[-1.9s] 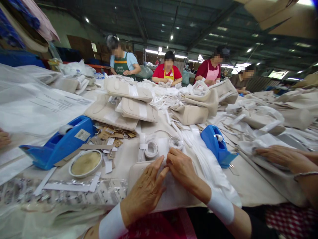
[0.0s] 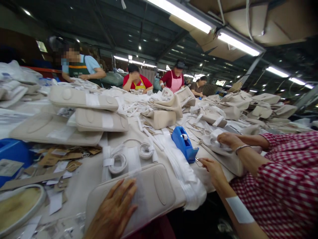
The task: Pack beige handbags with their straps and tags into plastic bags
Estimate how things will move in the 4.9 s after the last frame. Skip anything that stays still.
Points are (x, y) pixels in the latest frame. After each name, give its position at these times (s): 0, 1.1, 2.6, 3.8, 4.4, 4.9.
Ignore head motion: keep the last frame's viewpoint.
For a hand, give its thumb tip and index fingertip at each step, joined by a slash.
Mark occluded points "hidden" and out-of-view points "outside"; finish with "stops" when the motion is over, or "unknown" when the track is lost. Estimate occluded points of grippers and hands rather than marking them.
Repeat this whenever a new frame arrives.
beige handbag: (132, 198) (137, 201) (126, 206) (124, 208) (122, 197) (122, 197)
left hand: (133, 203)/(139, 188) (135, 206)/(140, 188) (137, 208)/(142, 186) (108, 195)/(101, 174) (69, 178)/(79, 168) (72, 157)/(73, 157)
right hand: (201, 160)/(200, 163) (133, 175)/(135, 175) (135, 176)/(129, 174) (155, 166)/(156, 157) (156, 143)/(156, 142) (162, 141)/(160, 142)

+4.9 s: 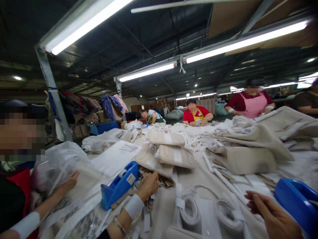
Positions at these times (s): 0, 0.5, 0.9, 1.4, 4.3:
brown paper hang tag: (156, 182) (145, 163) (170, 209) outside hidden
left hand: (157, 182)/(157, 181) (148, 146)/(144, 148) (183, 186)/(176, 181) (159, 228)/(167, 190) (211, 188)/(205, 184)
right hand: (253, 196)/(248, 195) (256, 192)/(250, 189) (169, 216)/(173, 167) outside/(180, 234) (205, 187)/(210, 191)

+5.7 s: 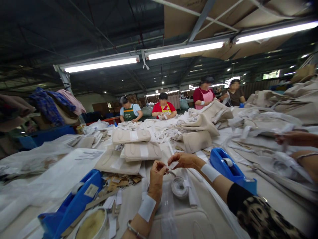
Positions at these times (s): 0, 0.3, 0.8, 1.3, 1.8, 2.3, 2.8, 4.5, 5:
brown paper hang tag: (171, 173) (172, 162) (170, 169) (167, 168) (166, 165) (175, 163) (178, 163) hidden hidden
left hand: (168, 167)/(164, 166) (164, 166)/(161, 164) (164, 164)/(164, 165) (168, 167)/(168, 170) (168, 167)/(165, 163) (170, 171)/(170, 166) (170, 178)/(178, 176) unknown
right hand: (173, 167)/(170, 164) (171, 162)/(174, 165) (168, 165)/(171, 167) (170, 172)/(170, 167) (168, 171)/(170, 170) (173, 170)/(171, 168) (175, 167)/(176, 169) (174, 184)/(169, 181) (175, 194)/(165, 193)

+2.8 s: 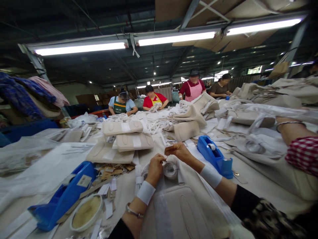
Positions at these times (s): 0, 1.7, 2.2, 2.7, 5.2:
beige handbag: (171, 209) (171, 209) (171, 209) (171, 212) (155, 231)
right hand: (166, 153)/(166, 155) (164, 167)/(161, 165) (165, 176)/(157, 175) (190, 184)/(185, 177) outside

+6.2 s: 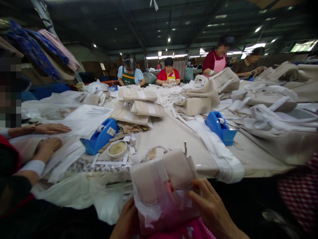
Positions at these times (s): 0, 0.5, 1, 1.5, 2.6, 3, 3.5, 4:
beige handbag: (165, 188) (167, 191) (168, 191) (178, 196) (179, 194) (179, 195) (179, 193) (177, 189)
left hand: (142, 198)/(145, 196) (146, 224)/(150, 224) (140, 191)/(135, 182) (154, 189)/(144, 176) (178, 181)/(182, 180) (180, 182)/(181, 179) (183, 181)/(181, 177) (182, 181)/(181, 178)
right hand: (197, 196)/(188, 197) (200, 199)/(197, 206) (193, 176)/(193, 164) (204, 191)/(209, 175) unknown

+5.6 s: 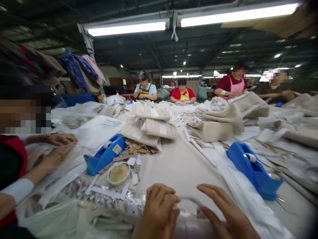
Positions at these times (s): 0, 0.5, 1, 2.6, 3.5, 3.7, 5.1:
beige handbag: (188, 226) hidden hidden outside stops
short beige strap with metal clip: (285, 206) (285, 206) (285, 206) (308, 182) (235, 227) (230, 224) (187, 202)
right hand: (205, 209)/(199, 191) (182, 168)/(177, 166) (174, 166)/(175, 156) (311, 186)/(301, 178) outside/(219, 229) (223, 216)/(213, 224) (204, 216)/(199, 223)

